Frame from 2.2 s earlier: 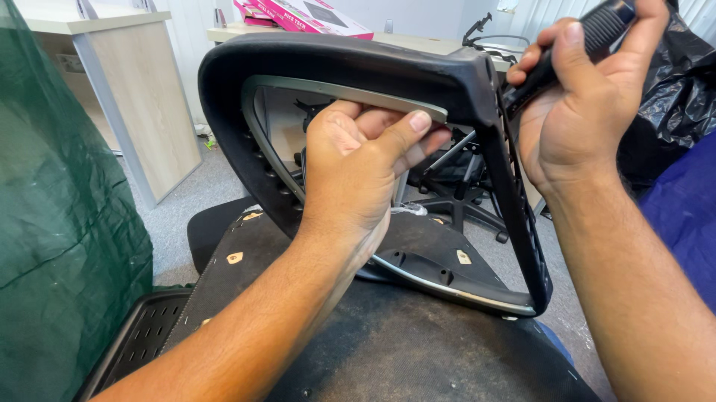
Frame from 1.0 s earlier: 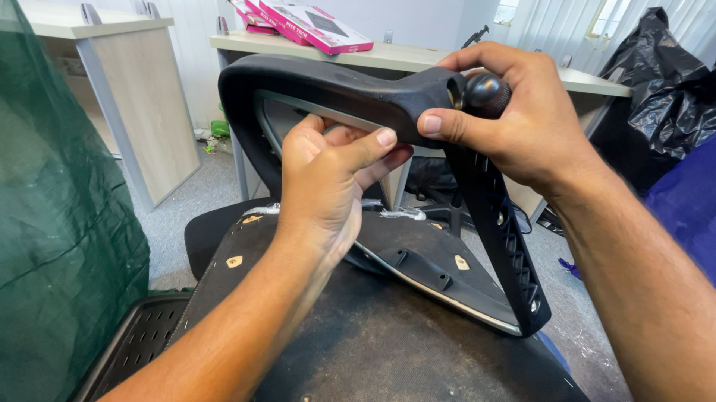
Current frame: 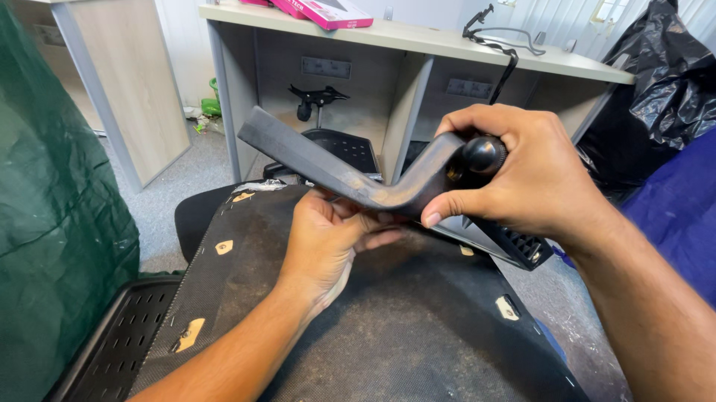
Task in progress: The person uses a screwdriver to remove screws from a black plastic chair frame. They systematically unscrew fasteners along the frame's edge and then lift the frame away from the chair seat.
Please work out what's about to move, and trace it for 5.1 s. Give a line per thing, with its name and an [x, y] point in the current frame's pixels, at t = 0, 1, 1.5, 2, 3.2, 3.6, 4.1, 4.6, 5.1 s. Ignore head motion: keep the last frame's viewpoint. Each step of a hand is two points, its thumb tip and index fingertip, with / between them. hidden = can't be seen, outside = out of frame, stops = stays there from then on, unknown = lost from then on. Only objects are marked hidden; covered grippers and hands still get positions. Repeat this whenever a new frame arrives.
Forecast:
black plastic chair armrest frame: [330, 173] [307, 263] [310, 268] [312, 270] [308, 272] stops
black-handled screwdriver: [481, 156] [452, 256] [463, 171] [467, 195] [471, 213] [459, 206] [450, 203] [438, 194] [442, 190]
left hand: [378, 209]/[375, 187] [360, 291]/[363, 290] [370, 304]/[365, 289] [374, 307]/[376, 299] [372, 305]/[367, 296] [372, 302]/[365, 295] [372, 302]/[366, 293] [371, 300]/[364, 293] [368, 294]/[368, 290]
right hand: [425, 218]/[442, 136] [428, 326]/[438, 273] [463, 152]/[455, 113] [499, 150]/[502, 117] [504, 179]/[517, 129] [495, 173]/[498, 114] [486, 170]/[485, 120] [460, 162]/[456, 105] [479, 144]/[470, 104]

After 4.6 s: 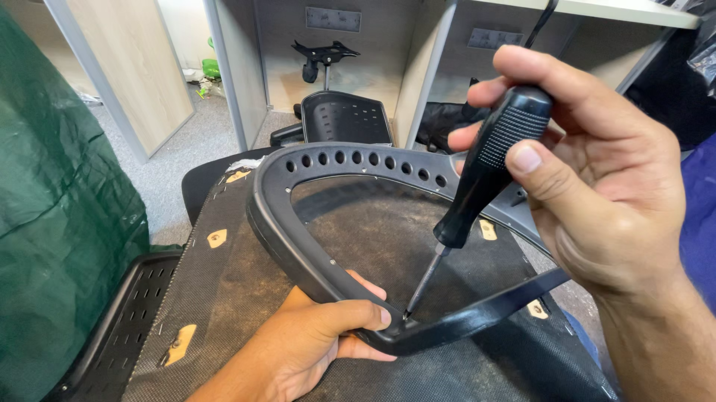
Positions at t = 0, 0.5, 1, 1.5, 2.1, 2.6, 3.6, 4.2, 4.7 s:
black-handled screwdriver: [478, 192] [480, 184] [480, 189] [484, 199] [477, 196] [466, 193] [476, 195] [467, 208] [476, 206]
right hand: [515, 149]/[512, 66] [540, 123]/[529, 63] [510, 122]/[507, 72] [487, 137]/[524, 79] [486, 144]/[509, 97] [486, 159]/[492, 82] [520, 147]/[502, 86] [463, 161]/[484, 107] [510, 193]/[502, 112]

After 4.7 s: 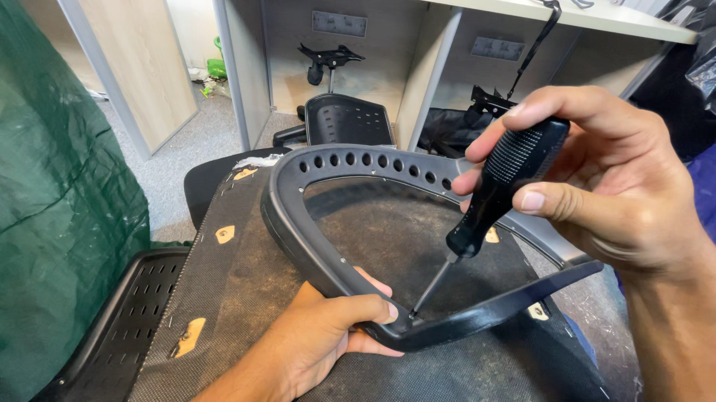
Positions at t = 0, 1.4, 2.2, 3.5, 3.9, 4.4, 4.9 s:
black plastic chair armrest frame: [320, 265] [323, 266] [320, 263] [321, 264] [320, 266] [319, 273] [326, 285]
black-handled screwdriver: [487, 209] [474, 219] [482, 212] [490, 215] [492, 217] [498, 232] outside
right hand: [519, 198]/[514, 120] [505, 197]/[496, 145] [511, 193]/[501, 129] [529, 202]/[514, 137] [522, 206]/[519, 152] [510, 212]/[523, 159] outside

